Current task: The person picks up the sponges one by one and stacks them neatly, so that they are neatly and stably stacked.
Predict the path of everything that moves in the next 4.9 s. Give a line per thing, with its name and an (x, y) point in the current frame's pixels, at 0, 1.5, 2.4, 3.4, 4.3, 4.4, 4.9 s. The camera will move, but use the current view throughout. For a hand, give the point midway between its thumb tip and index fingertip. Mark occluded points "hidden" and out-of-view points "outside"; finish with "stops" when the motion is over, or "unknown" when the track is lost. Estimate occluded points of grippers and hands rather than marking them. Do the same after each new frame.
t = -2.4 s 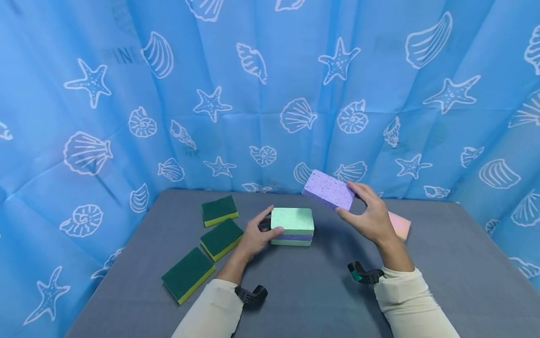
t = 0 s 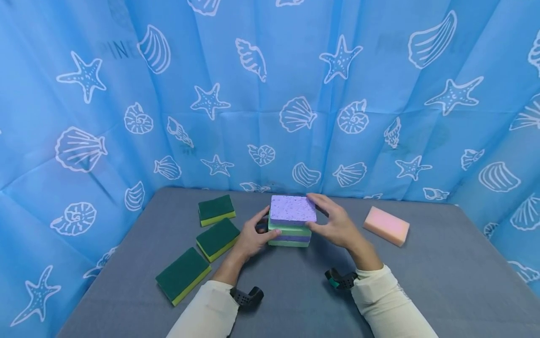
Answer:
right hand: (311, 209) (309, 213) (309, 213) (334, 202) (396, 198) (402, 198) (423, 198)

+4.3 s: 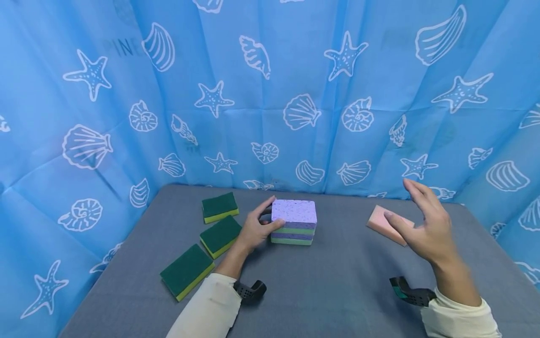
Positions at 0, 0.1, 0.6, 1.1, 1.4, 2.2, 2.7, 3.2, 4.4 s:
pink sponge: (388, 224) (388, 224) (388, 224) (388, 224) (388, 224) (391, 225) (391, 224) (388, 220) (371, 205)
right hand: (401, 198) (406, 198) (428, 197) (430, 205) (424, 211) (409, 226) (410, 229) (407, 222) (390, 208)

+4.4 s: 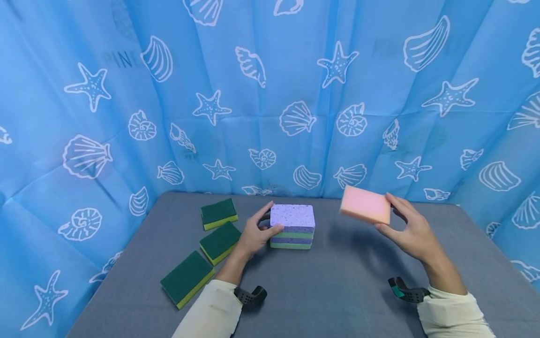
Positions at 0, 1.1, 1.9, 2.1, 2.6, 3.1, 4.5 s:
pink sponge: (365, 206) (334, 199) (305, 201) (301, 203) (294, 208) stops
right hand: (385, 209) (353, 202) (325, 203) (320, 204) (312, 209) stops

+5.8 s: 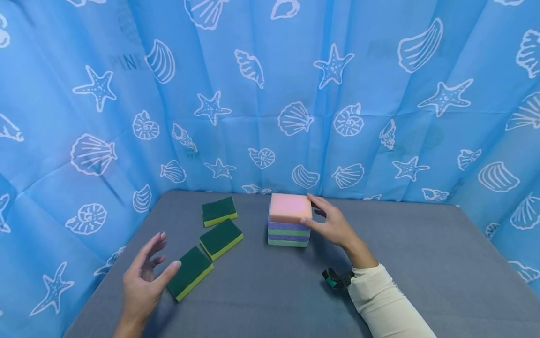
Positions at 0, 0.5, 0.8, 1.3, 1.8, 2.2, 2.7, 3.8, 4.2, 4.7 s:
green and yellow scouring sponge: (190, 273) (190, 273) (190, 273) (188, 272) (183, 266) (187, 254) (209, 237) (246, 209) (258, 202) (273, 197)
left hand: (175, 245) (176, 257) (181, 266) (183, 278) (175, 272) (179, 258) (199, 239) (237, 210) (250, 200) (264, 193)

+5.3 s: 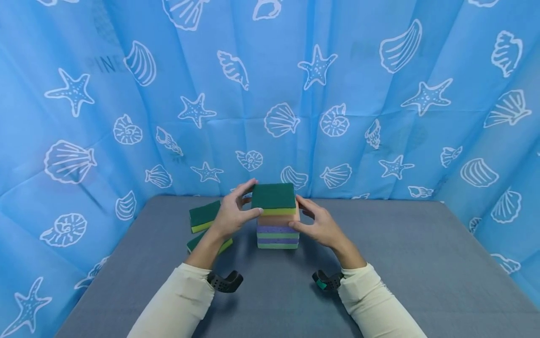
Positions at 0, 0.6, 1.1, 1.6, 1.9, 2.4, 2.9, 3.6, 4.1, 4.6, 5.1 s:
left hand: (263, 194) (271, 195) (270, 197) (270, 197) (270, 198) (271, 199) (271, 199) (256, 195) (222, 194) (194, 209) (191, 225)

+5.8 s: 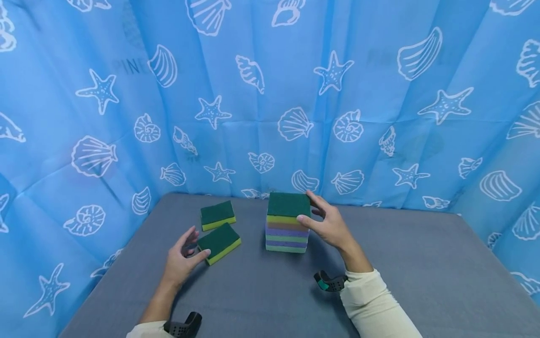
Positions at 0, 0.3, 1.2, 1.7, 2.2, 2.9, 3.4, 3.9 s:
green and yellow scouring sponge: (219, 243) (217, 244) (218, 242) (218, 236) (222, 224) (246, 204) (265, 196) (280, 194)
left hand: (206, 239) (210, 242) (211, 239) (210, 234) (212, 223) (232, 201) (246, 192) (259, 188)

